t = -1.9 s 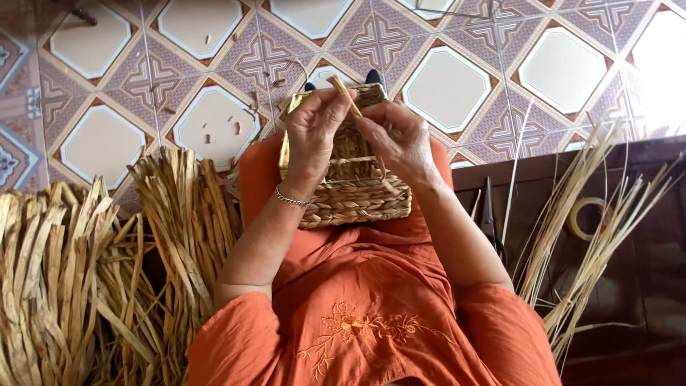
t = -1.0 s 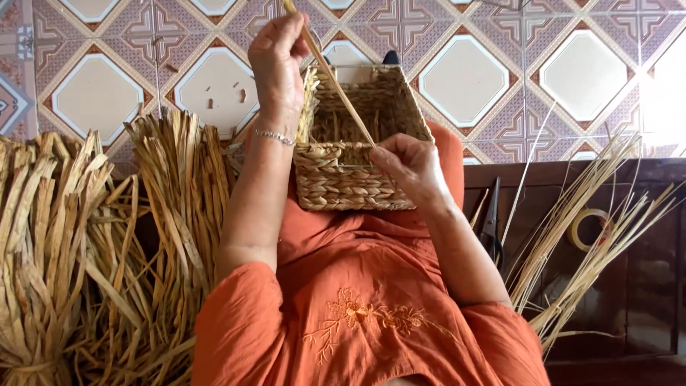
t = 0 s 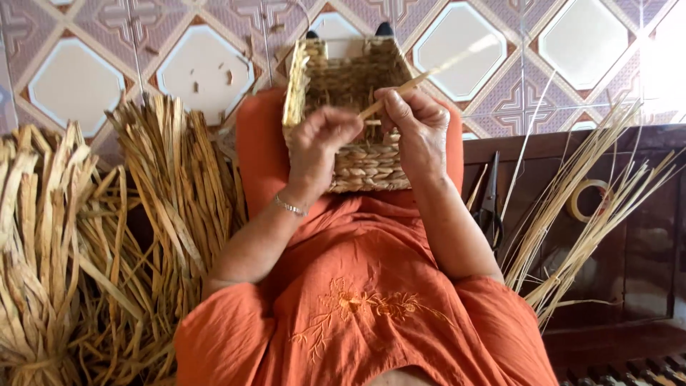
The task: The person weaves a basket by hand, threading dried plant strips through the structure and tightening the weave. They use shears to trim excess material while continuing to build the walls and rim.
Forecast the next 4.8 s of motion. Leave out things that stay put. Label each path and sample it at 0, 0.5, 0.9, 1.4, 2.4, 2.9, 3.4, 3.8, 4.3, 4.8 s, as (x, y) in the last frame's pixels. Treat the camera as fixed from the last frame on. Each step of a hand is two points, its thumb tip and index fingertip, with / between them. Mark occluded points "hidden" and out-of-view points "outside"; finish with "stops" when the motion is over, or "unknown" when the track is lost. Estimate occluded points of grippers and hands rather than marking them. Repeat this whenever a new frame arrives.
woven rectangular basket: (348, 113) (348, 113) (348, 113) (358, 109) (364, 105) (366, 106) (365, 107) (366, 107) (370, 106) (373, 101)
dried plant strip: (413, 83) (414, 88) (416, 99) (433, 177) (440, 116) (409, 106) (403, 115) (409, 113) (411, 115) (414, 115)
left hand: (354, 124)/(351, 120) (334, 166)/(334, 168) (347, 171)/(352, 173) (357, 122)/(346, 123) (400, 110)/(395, 97) (402, 103)/(406, 104) (388, 106)/(384, 106) (397, 112)/(415, 104) (410, 117)/(419, 113) (405, 120)/(423, 108)
right hand: (391, 95)/(383, 92) (465, 38)/(461, 34) (480, 31)/(472, 29) (459, 122)/(451, 126) (445, 115)/(443, 117) (419, 126)/(414, 103) (416, 138)/(416, 108) (419, 131)/(415, 114) (430, 135)/(414, 116) (425, 126)/(425, 121)

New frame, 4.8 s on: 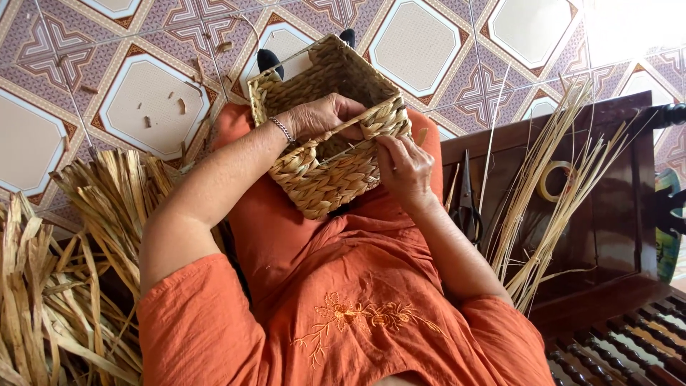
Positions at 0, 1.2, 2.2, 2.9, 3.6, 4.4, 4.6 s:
dried plant strip: (370, 132) (379, 149) (396, 140) (364, 131) (371, 131) stops
left hand: (362, 137)/(378, 122) (345, 135)/(356, 135) (350, 144)/(361, 135) (348, 139)/(355, 122) (353, 123)/(361, 117) (357, 136)/(366, 129) (357, 140)/(366, 129)
right hand: (382, 141)/(380, 137) (400, 178)/(395, 169) (424, 162)/(415, 149) (379, 133)/(386, 150) (390, 148)/(388, 156) (376, 164)/(363, 146) (372, 163)/(360, 149)

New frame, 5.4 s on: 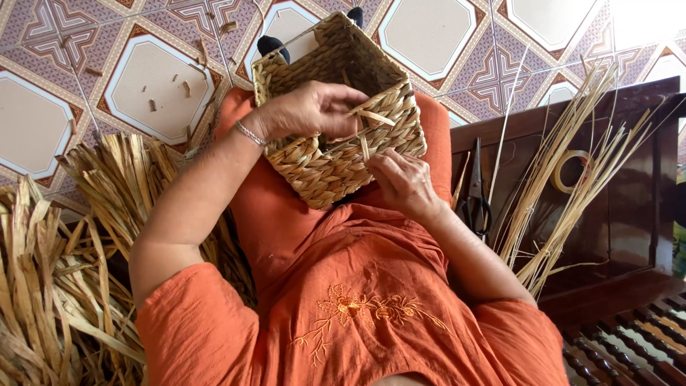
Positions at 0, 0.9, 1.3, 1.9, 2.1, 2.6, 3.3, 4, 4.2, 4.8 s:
dried plant strip: (364, 147) (362, 177) (340, 138) (355, 143) (356, 127) (330, 77) (358, 118) (351, 117) (350, 117) (346, 121)
left hand: (354, 121)/(369, 106) (357, 145)/(359, 112) (351, 115)/(361, 93) (331, 109)/(350, 91) (354, 124)/(368, 112) (339, 87)/(327, 47) (355, 106)/(355, 118) (353, 127)/(357, 118) (352, 122)/(362, 114) (353, 134)/(361, 128)
right hand: (371, 166)/(372, 164) (367, 234)/(366, 232) (389, 171)/(379, 164) (364, 147)/(364, 124) (351, 151)/(363, 126) (374, 161)/(360, 143) stops

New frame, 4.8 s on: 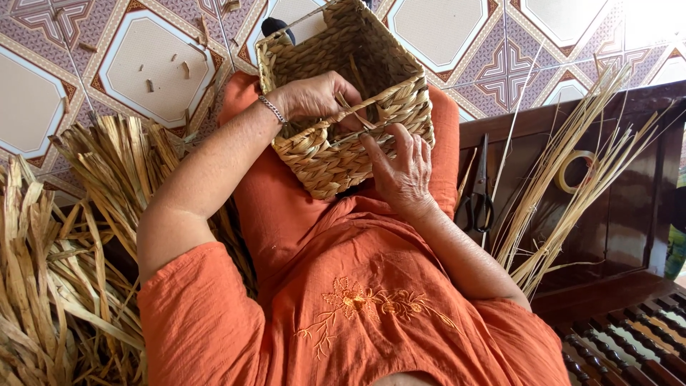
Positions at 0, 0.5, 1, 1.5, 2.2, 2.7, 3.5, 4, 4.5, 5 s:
dried plant strip: (352, 110) (356, 115) (356, 114) (356, 115) (357, 109) (358, 110) (365, 163) (367, 139) (365, 125) (362, 105)
left hand: (358, 125)/(366, 119) (356, 132)/(361, 126) (360, 131)/(364, 127) (353, 131)/(362, 126) (359, 126)/(365, 122) (358, 126)/(364, 122) (358, 100)/(356, 120) (356, 130)/(354, 120) (368, 132)/(362, 119) (362, 103)/(355, 100)
right hand: (377, 156)/(364, 135) (378, 155)/(365, 138) (377, 155)/(367, 138) (369, 142)/(370, 135) (370, 130)/(372, 130) (372, 126)/(369, 126) (377, 210)/(377, 200) (375, 156)/(374, 163) (383, 129)/(367, 122) (376, 143)/(364, 118)

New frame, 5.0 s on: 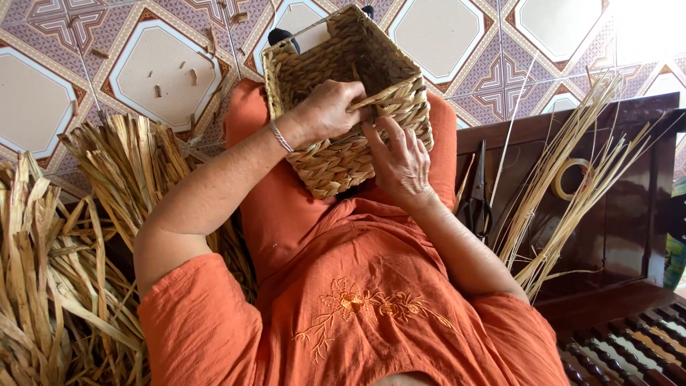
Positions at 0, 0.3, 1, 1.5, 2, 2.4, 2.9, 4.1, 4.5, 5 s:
dried plant strip: (364, 112) (359, 101) (348, 80) (358, 106) (359, 112) (359, 111) (361, 114) (361, 122) (366, 120) (367, 119)
left hand: (365, 109)/(358, 107) (349, 108)/(364, 99) (341, 89)/(341, 52) (345, 96)/(346, 98) (356, 123)/(360, 118) (352, 119)/(361, 113) (361, 122)/(360, 121) (357, 132)/(366, 131) (366, 128)/(379, 116) (361, 122)/(375, 111)
right hand: (378, 148)/(367, 123) (384, 151)/(369, 124) (377, 158)/(366, 140) (378, 161)/(365, 140) (378, 162)/(365, 142) (379, 162)/(365, 140) (376, 162)/(365, 141) (377, 164)/(363, 138) (368, 140)/(368, 135) (368, 140)/(368, 131)

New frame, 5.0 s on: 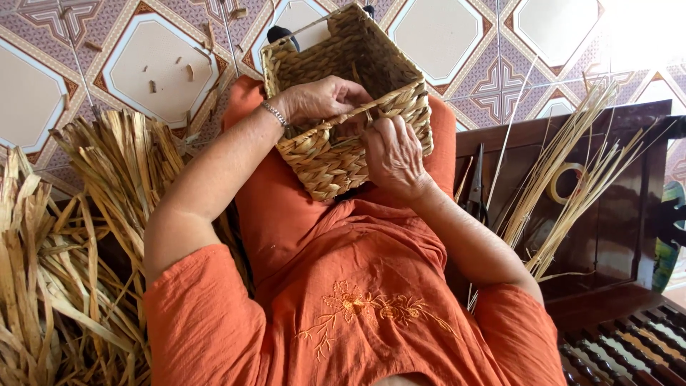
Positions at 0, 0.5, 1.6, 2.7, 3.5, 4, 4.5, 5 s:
dried plant strip: (368, 118) (365, 160) (358, 140) (364, 122) (354, 113) (354, 119) stops
left hand: (362, 121)/(375, 110) (353, 110)/(362, 110) (364, 145)/(371, 111) (350, 123)/(364, 115) (346, 106)/(341, 101) (349, 124)/(359, 117) (352, 134)/(364, 123) (350, 138)/(360, 127)
right hand: (369, 139)/(369, 129) (376, 198)/(377, 200) (363, 148)/(356, 144) (368, 154)/(360, 124) (370, 160)/(356, 139) (370, 162)/(356, 144) stops

